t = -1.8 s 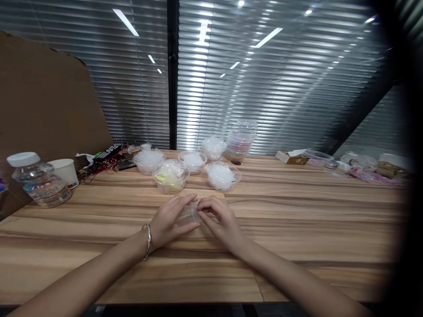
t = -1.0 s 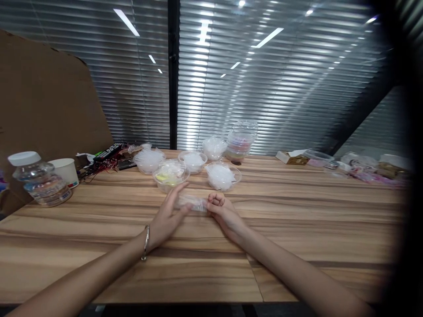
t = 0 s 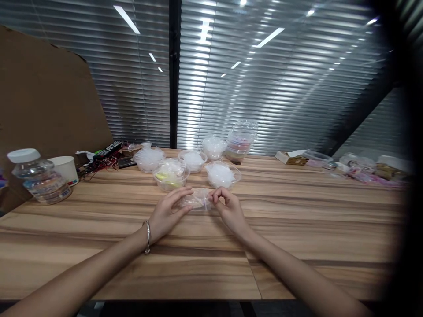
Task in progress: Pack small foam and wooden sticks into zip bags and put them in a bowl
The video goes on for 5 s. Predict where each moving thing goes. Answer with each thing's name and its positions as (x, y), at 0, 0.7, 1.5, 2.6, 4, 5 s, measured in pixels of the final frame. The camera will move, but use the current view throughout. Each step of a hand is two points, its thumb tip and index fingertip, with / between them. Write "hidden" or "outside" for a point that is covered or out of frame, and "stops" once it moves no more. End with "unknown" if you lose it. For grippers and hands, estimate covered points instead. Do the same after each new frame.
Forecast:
small clear zip bag with wooden stick: (198, 200) (194, 205) (194, 210) (195, 213) (197, 208) (199, 209)
left hand: (191, 207)/(194, 191) (190, 206)/(195, 193) (193, 210)/(197, 196) (195, 213)/(197, 197) (186, 203)/(188, 202) (190, 206)/(195, 204)
right hand: (214, 199)/(216, 204) (203, 209)/(197, 191) (204, 204)/(200, 195) (204, 209)/(198, 204) (207, 205)/(207, 204) (207, 204)/(208, 204)

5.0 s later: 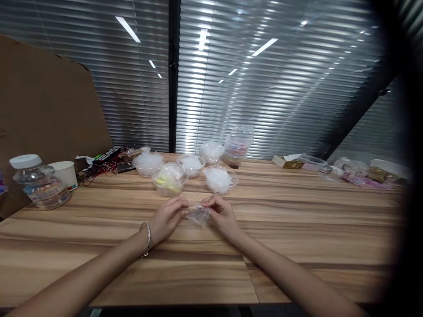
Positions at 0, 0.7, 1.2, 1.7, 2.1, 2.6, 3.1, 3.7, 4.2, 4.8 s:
small clear zip bag with wooden stick: (197, 213) (197, 208) (196, 209) (198, 207) (198, 208) (198, 210) (190, 229) (187, 221) (187, 230) (187, 218)
left hand: (188, 210)/(194, 208) (187, 201)/(191, 196) (187, 204)/(189, 202) (189, 211)/(190, 197) (188, 211)/(189, 196) (190, 216)/(190, 198) (194, 221)/(194, 218) (191, 213)/(190, 211) (195, 216)/(192, 217) (186, 207)/(182, 205)
right hand: (205, 208)/(206, 208) (207, 206)/(207, 203) (202, 205)/(204, 203) (206, 203)/(207, 200) (207, 202)/(208, 201) (205, 206)/(207, 204) (196, 219)/(198, 219) (195, 218)/(193, 212) (193, 221)/(191, 220) (199, 207)/(198, 211)

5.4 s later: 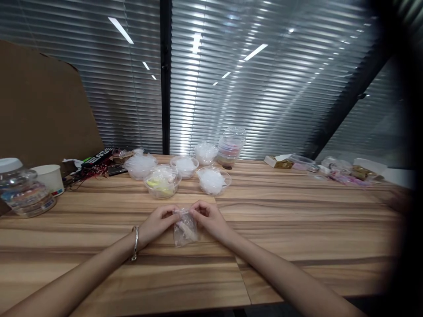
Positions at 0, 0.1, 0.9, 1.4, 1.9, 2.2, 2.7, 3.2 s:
small clear zip bag with wooden stick: (186, 228) (184, 231) (183, 237) (187, 228) (187, 231) (189, 236) (187, 238) (185, 227)
right hand: (191, 211)/(192, 215) (190, 212)/(191, 215) (187, 220)/(187, 224) (191, 213)/(191, 218) (189, 216)/(191, 220) (187, 219)/(188, 222) (186, 220)/(188, 224) (192, 210)/(195, 216)

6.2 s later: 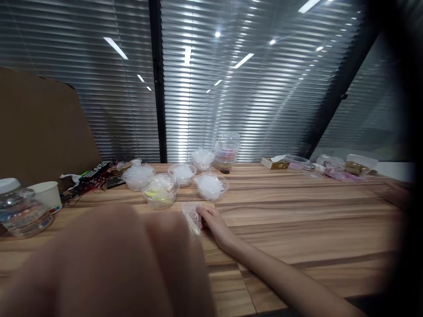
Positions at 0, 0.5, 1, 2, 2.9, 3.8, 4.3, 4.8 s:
right hand: (197, 207)/(200, 220) (196, 208)/(198, 221) (199, 208)/(199, 217) (201, 202)/(199, 207) (199, 206)/(200, 210) (199, 207)/(201, 212) (196, 210)/(198, 215) (200, 204)/(200, 209)

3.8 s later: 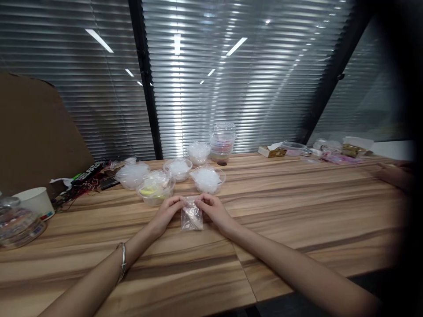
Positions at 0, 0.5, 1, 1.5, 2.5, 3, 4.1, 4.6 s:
small clear zip bag with wooden stick: (192, 214) (191, 219) (192, 211) (190, 208) (190, 204) (187, 202) stops
left hand: (188, 203)/(189, 208) (191, 206)/(191, 213) (186, 200)/(188, 205) (189, 203)/(189, 203) (190, 205)/(191, 197) (186, 202)/(185, 198) (192, 209)/(190, 197) (192, 208)/(191, 194)
right hand: (196, 202)/(199, 207) (193, 206)/(195, 210) (197, 199)/(198, 204) (193, 204)/(192, 203) (191, 212)/(191, 206) (193, 209)/(195, 200) stops

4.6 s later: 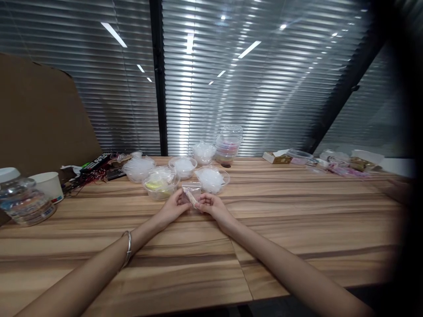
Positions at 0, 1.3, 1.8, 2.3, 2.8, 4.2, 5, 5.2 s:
small clear zip bag with wooden stick: (192, 196) (192, 198) (188, 203) (189, 198) (190, 208) (194, 212) (196, 215) (192, 208)
left hand: (195, 204)/(194, 191) (196, 206)/(194, 196) (192, 198)/(193, 195) (187, 190)/(193, 195) (190, 196)/(193, 201) (190, 198)/(189, 205) (193, 201)/(193, 209) (190, 195)/(191, 200)
right hand: (197, 205)/(197, 201) (195, 207)/(199, 202) (193, 212)/(190, 205) (193, 206)/(195, 204) (199, 196)/(203, 210) (201, 199)/(206, 207) (197, 201)/(202, 206) (199, 197)/(200, 204)

